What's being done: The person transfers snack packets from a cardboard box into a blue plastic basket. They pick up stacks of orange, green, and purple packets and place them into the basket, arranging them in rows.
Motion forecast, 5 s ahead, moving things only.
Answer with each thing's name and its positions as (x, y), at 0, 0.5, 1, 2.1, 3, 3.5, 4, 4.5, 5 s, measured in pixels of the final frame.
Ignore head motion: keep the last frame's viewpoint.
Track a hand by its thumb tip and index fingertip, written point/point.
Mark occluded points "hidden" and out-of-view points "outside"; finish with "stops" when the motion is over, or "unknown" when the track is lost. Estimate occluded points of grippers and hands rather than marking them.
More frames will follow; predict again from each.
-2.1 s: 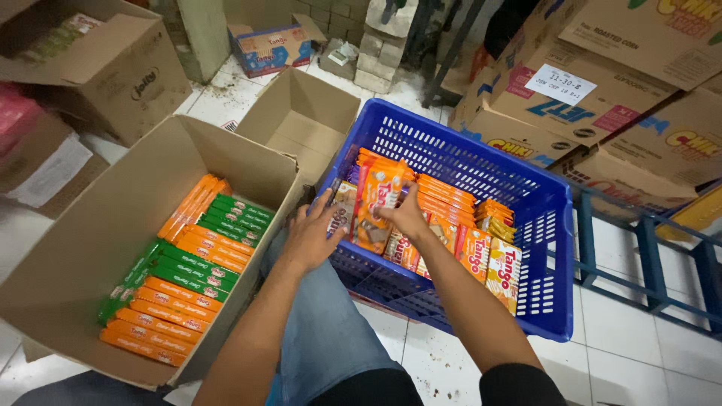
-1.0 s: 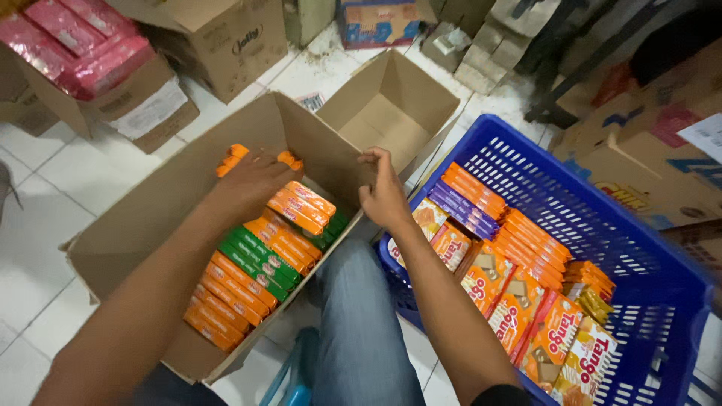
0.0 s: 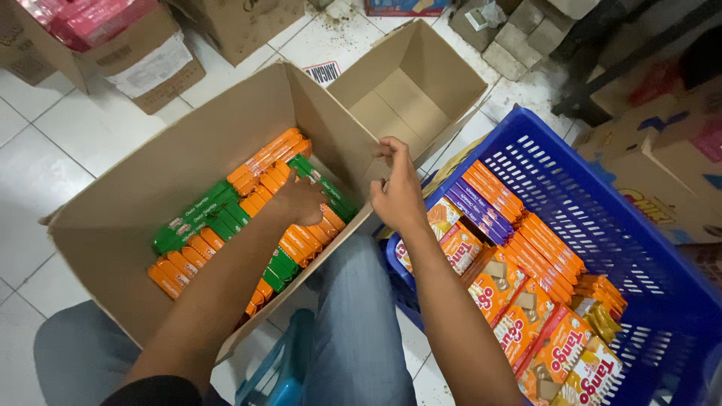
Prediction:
stack of orange wafer packets: (493, 286) (493, 286) (493, 286) (484, 293) (369, 190) (312, 155) (333, 190) (337, 197) (319, 184)
left hand: (316, 212)/(323, 204) (335, 204)/(350, 178) (423, 258)/(429, 228) (420, 260)/(422, 238) (318, 188)/(357, 162) (290, 167)/(318, 144) (326, 192)/(344, 177) (354, 194)/(351, 181) (440, 260)/(456, 212)
right hand: (380, 182)/(381, 141) (381, 164)/(389, 140) (477, 231)/(498, 212) (477, 313)/(501, 265) (370, 217)/(411, 157) (403, 183)/(423, 141) (403, 181)/(418, 142) (402, 178)/(415, 142) (433, 171)/(452, 149)

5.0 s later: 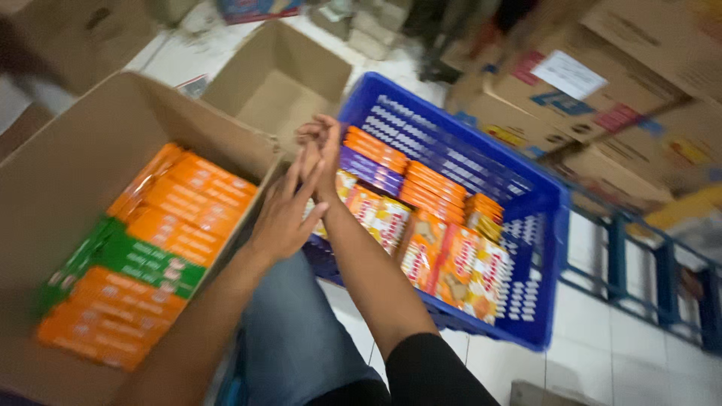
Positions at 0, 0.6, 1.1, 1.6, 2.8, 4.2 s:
stack of orange wafer packets: (423, 248) (420, 250) (400, 236) (414, 224) (48, 233) (60, 257)
left hand: (325, 204)/(323, 159) (312, 222)/(319, 210) (312, 223)/(318, 212) (313, 263)/(307, 228) (44, 271)/(15, 232) (92, 228)/(73, 210)
right hand: (308, 139)/(317, 116) (396, 236)/(433, 230) (377, 255)/(419, 233) (400, 226)/(431, 217) (136, 221)/(144, 196) (131, 249)/(127, 225)

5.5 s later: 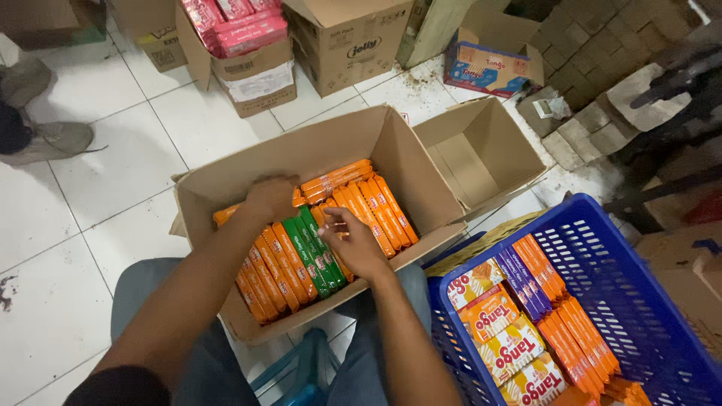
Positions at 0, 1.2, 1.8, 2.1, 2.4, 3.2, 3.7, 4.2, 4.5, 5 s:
stack of orange wafer packets: hidden outside outside (579, 401) (573, 329) (344, 156) (352, 155) (348, 168) (349, 168) (342, 176)
left hand: (300, 213)/(298, 182) (477, 338)/(469, 329) (475, 337)/(466, 326) (488, 345)/(483, 322) (509, 350)/(588, 325) (336, 178)/(329, 138) (349, 174)/(341, 141) (341, 188)/(341, 156) (341, 190)/(340, 165) (375, 211)/(379, 181)
right hand: (320, 233)/(326, 212) outside outside outside/(605, 397) (543, 343)/(578, 321) (406, 236)/(408, 220) (408, 232)/(410, 221) stops

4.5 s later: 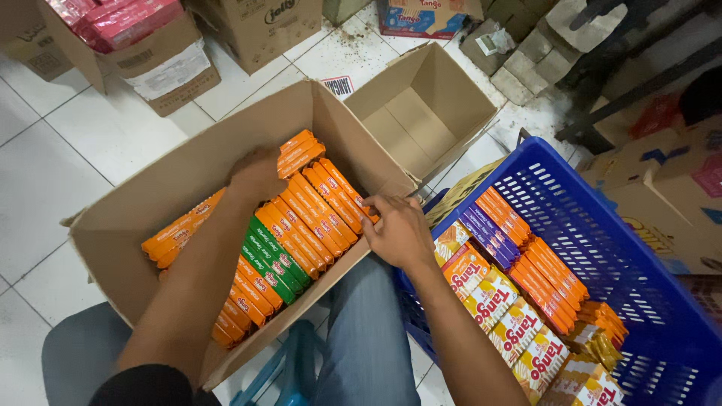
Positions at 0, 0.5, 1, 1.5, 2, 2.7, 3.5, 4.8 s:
stack of yellow-white wafer packets: (589, 383) (589, 383) (589, 383) (589, 383) (589, 383) (570, 400) (577, 395) (203, 299)
left hand: (284, 182)/(278, 154) (326, 198)/(324, 163) (328, 198)/(329, 167) (343, 242)/(351, 218) (383, 291)/(389, 248) (447, 346)/(449, 322) (438, 341)/(442, 314) (175, 309)/(220, 269)
right hand: (363, 220)/(363, 206) (364, 217)/(365, 203) (366, 215)/(366, 204) (363, 217)/(363, 206) (408, 207)/(416, 190) (564, 391)/outside (552, 395)/outside (310, 255)/(310, 223)

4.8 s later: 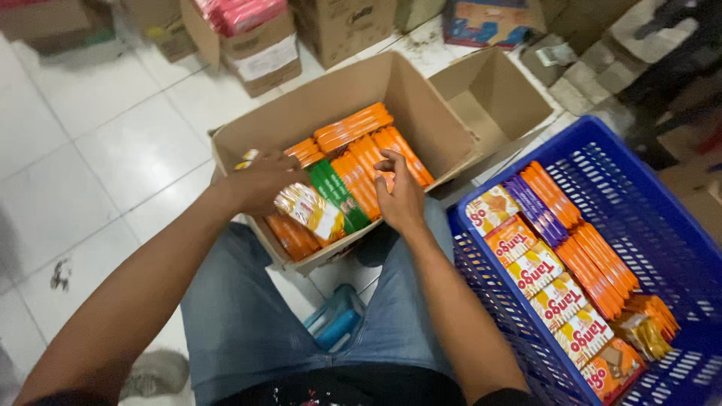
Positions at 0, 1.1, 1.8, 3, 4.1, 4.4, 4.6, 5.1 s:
stack of yellow-white wafer packets: (296, 201) (283, 219) (279, 224) stops
stack of orange wafer packets: (613, 370) (613, 370) (613, 370) (612, 385) (661, 359) (696, 246) (554, 159) (309, 146)
left hand: (271, 210)/(307, 185) (316, 217)/(305, 205) (379, 196)/(378, 194) (515, 262)/(503, 249) (511, 249)/(503, 245) (489, 262)/(510, 239) (379, 245)/(387, 233) (315, 182)/(315, 118)
right hand: (379, 180)/(383, 154) (375, 186)/(371, 184) (400, 184)/(396, 178) (591, 367)/(606, 386) (622, 340)/(690, 368) (651, 253)/(708, 257) (540, 157)/(562, 153) (380, 175)/(373, 129)

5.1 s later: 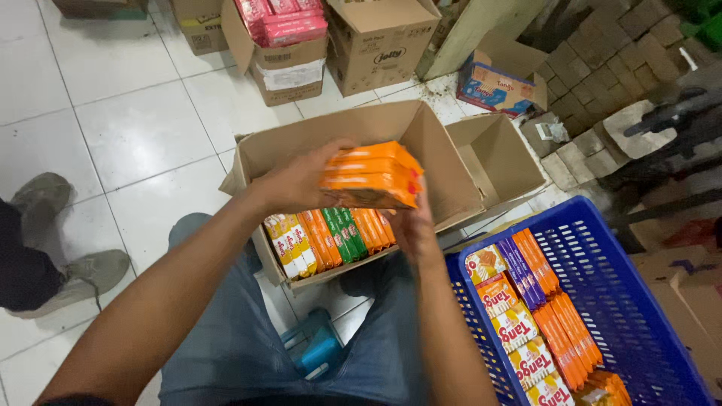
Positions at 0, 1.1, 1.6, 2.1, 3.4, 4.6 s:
stack of orange wafer packets: (370, 176) (320, 227) (323, 225) (322, 221) (312, 219) (312, 219)
stack of yellow-white wafer packets: (549, 392) (549, 392) (549, 392) (549, 392) (549, 392) outside
left hand: (349, 205)/(362, 147) (336, 198)/(317, 182) (329, 194)/(311, 167) (330, 197)/(299, 171) (454, 303)/(469, 295) (512, 332)/(499, 314)
right hand: (415, 213)/(407, 168) (360, 218)/(367, 210) (355, 231)/(361, 227) (343, 253)/(345, 246) (493, 300)/(488, 290) (547, 399)/outside

